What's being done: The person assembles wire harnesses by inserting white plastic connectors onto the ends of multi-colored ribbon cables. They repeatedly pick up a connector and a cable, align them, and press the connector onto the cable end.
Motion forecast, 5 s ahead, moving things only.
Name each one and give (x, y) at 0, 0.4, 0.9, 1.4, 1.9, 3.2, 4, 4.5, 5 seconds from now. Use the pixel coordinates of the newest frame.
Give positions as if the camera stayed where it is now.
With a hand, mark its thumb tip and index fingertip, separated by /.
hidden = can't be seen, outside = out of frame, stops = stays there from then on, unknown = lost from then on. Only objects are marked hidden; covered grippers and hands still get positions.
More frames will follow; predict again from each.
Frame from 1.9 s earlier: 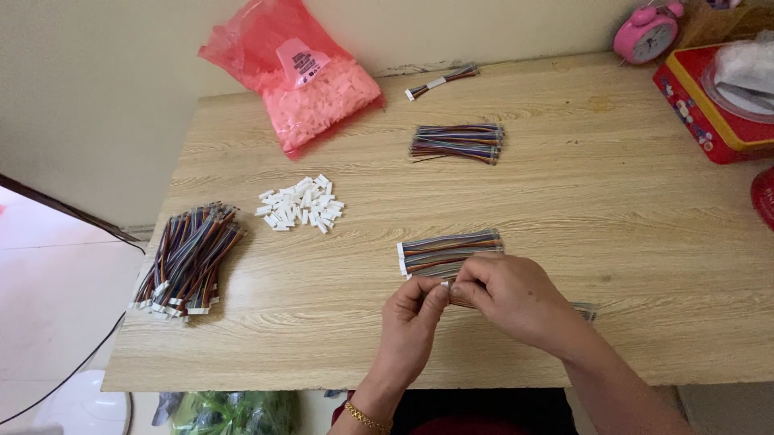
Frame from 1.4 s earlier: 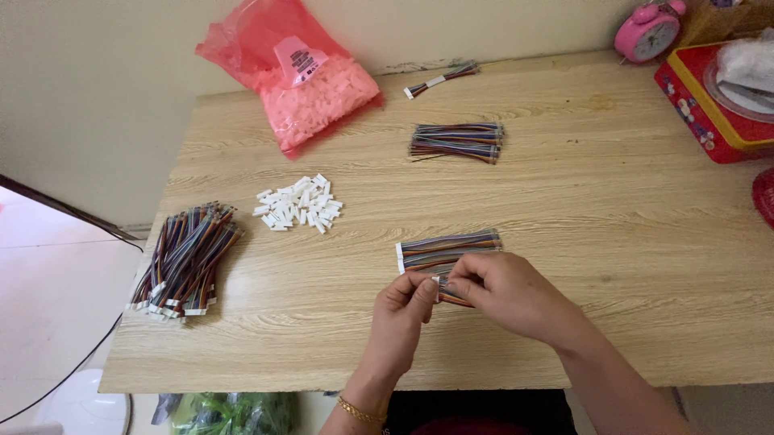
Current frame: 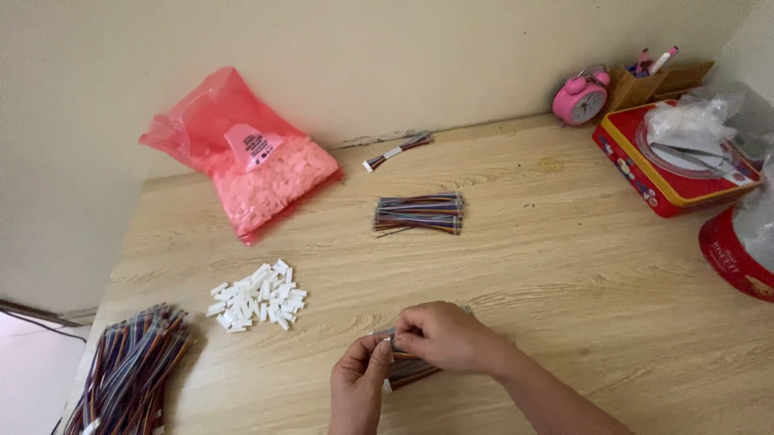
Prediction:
multi-colored ribbon cable with white connector: (438, 343) (433, 323) (421, 327) stops
multi-colored ribbon cable: hidden (421, 219) (416, 216) (372, 345) (388, 339) (395, 334) (391, 339) (393, 348) (388, 359)
left hand: (385, 346)/(391, 338) (384, 338)/(377, 329) (391, 340)/(384, 327) (420, 360)/(434, 370) (440, 397)/(453, 395) (431, 395)/(442, 387) (420, 397)/(430, 403) (433, 397)/(450, 404) (428, 392)/(442, 400)
right hand: (400, 344)/(406, 340) (444, 234)/(454, 211) (454, 230)/(459, 232) (443, 395)/(450, 365) (466, 376)/(459, 374) (461, 388)/(455, 370) (452, 400)/(451, 393) (460, 397)/(458, 392) (461, 400)/(462, 394)

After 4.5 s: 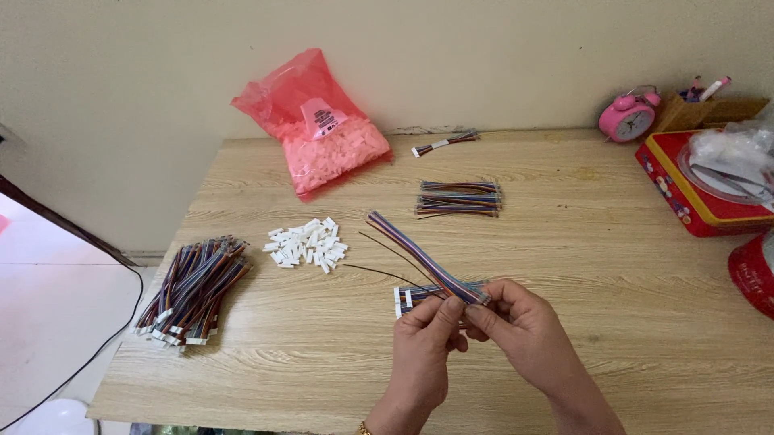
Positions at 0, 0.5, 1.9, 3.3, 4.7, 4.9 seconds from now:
multi-colored ribbon cable: (426, 262) (420, 272) (458, 293) (494, 305) (500, 309) (499, 312)
left hand: (453, 300)/(466, 309) (450, 297)/(460, 306) (440, 300)/(451, 308) stops
right hand: (474, 308)/(473, 307) (474, 313)/(475, 310) (454, 316)/(445, 316) (458, 312)/(458, 312) (467, 311)/(467, 321) (463, 319)/(471, 327)

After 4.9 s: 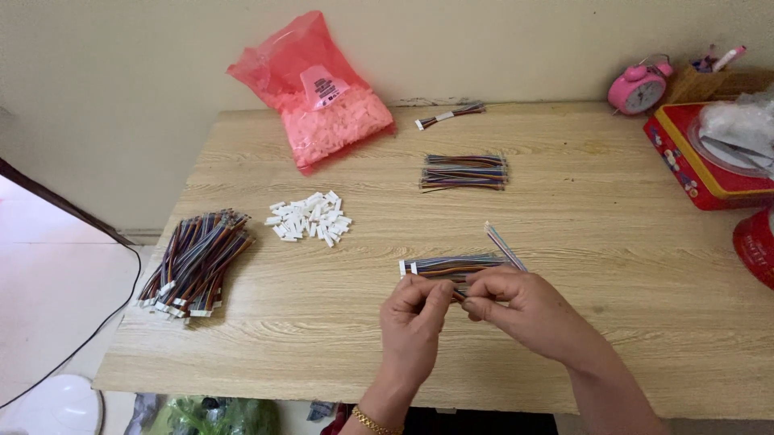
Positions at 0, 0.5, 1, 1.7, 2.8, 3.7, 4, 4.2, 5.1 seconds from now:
multi-colored ribbon cable: (505, 296) (469, 279) (479, 288) (517, 308) (513, 300) (513, 295) (517, 296) stops
white plastic connector: hidden hidden hidden (454, 313) (445, 283) stops
left hand: (446, 286)/(454, 294) (426, 276)/(433, 282) (339, 240)/(322, 239) (446, 322)/(443, 313) (438, 279)/(450, 266) stops
right hand: (468, 303)/(476, 311) (447, 286)/(447, 300) (456, 287)/(456, 299) (476, 301)/(470, 304) (473, 300)/(476, 312) (464, 296)/(473, 307) stops

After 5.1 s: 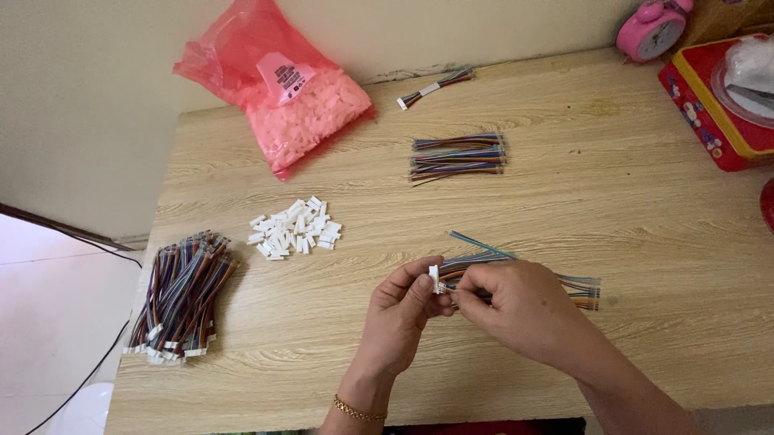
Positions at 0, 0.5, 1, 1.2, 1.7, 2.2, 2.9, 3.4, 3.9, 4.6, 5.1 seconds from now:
right hand: (453, 297)/(463, 299) (460, 295)/(465, 304) (461, 297)/(463, 296) (453, 296)/(462, 298) (455, 292)/(457, 298) (451, 292)/(462, 287) (454, 294)/(465, 293) (452, 293)/(462, 289) (456, 287)/(460, 287) (457, 289)/(461, 289) (449, 291)/(448, 293)

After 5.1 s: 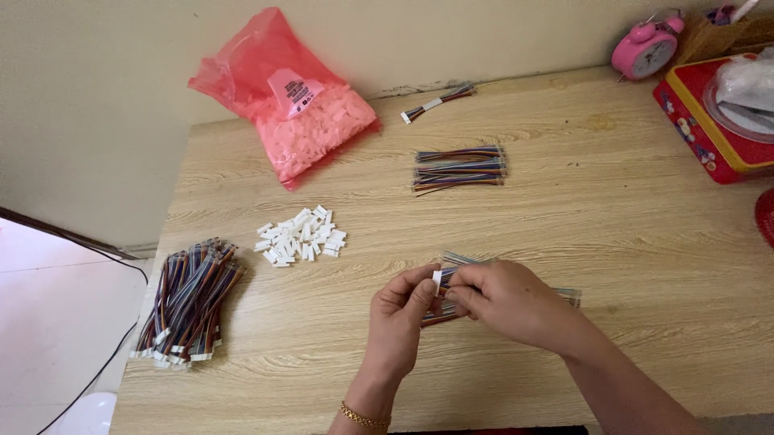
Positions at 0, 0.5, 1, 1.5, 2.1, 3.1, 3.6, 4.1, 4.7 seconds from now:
multi-colored ribbon cable: (510, 288) (512, 299) (447, 277) (456, 274) (419, 258) (441, 271) (450, 272) (454, 276) (456, 280)
white plastic connector: (437, 280) (437, 284) (374, 268) (372, 254) (369, 237) (410, 261) (424, 262) (430, 265) hidden
left hand: (431, 283)/(439, 269) (432, 290)/(438, 276) (370, 271)/(376, 255) (386, 270)/(383, 259) (457, 266)/(465, 273) (429, 261)/(438, 261) (438, 267)/(448, 274) (431, 268)/(447, 275) (442, 276)/(444, 279)
right hand: (451, 294)/(450, 297) (445, 295)/(451, 301) (489, 271)/(488, 264) (481, 266)/(479, 273) (471, 273)/(469, 274) (444, 270)/(444, 269) (451, 272)/(456, 282) (458, 277)/(461, 287) (452, 279)/(455, 283)

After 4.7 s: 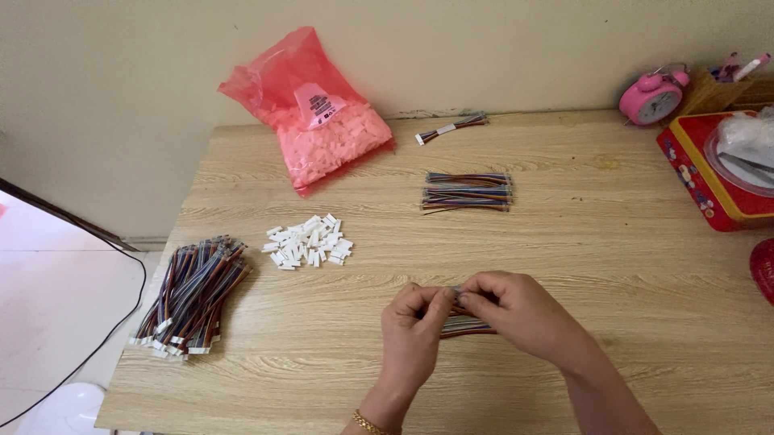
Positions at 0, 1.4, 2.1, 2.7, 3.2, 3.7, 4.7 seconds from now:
multi-colored ribbon cable: (462, 300) (481, 308) (488, 310) (520, 321) (503, 312) (505, 314) (517, 319)
left hand: (449, 294)/(451, 298) (436, 291)/(444, 305) (436, 291)/(439, 306) (434, 289)/(446, 304) (440, 296)/(454, 297) (442, 298)/(451, 305) (447, 306)/(454, 304)
right hand: (459, 298)/(461, 303) (465, 299)/(472, 308) (464, 304)/(475, 309) (464, 307)/(478, 306) (468, 300)/(475, 304) (466, 302)/(476, 307) (463, 307)/(476, 313)

